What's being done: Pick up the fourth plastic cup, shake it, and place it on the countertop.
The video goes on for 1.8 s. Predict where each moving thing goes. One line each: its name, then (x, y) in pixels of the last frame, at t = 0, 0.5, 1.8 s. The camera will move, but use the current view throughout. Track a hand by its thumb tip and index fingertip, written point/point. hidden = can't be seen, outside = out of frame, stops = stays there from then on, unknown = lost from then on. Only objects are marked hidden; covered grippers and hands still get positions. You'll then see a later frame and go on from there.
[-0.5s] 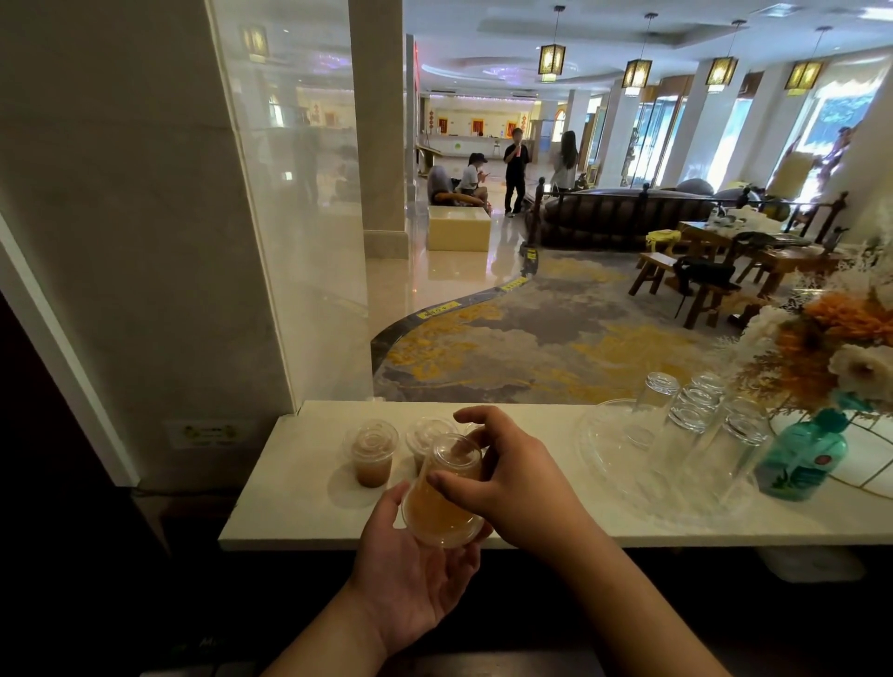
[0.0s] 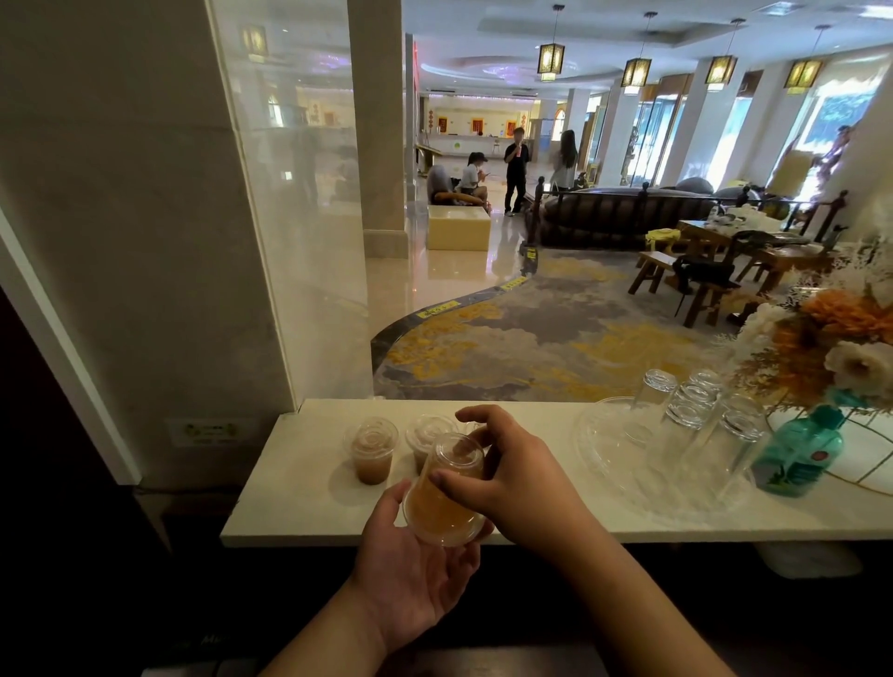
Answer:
clear lidded plastic cup of orange drink: (446, 491) (454, 496) (558, 448)
left hand: (424, 477)/(485, 517) (427, 479)/(489, 519) (586, 461)/(567, 419)
right hand: (431, 479)/(456, 410) (447, 483)/(469, 420) (544, 460)/(558, 452)

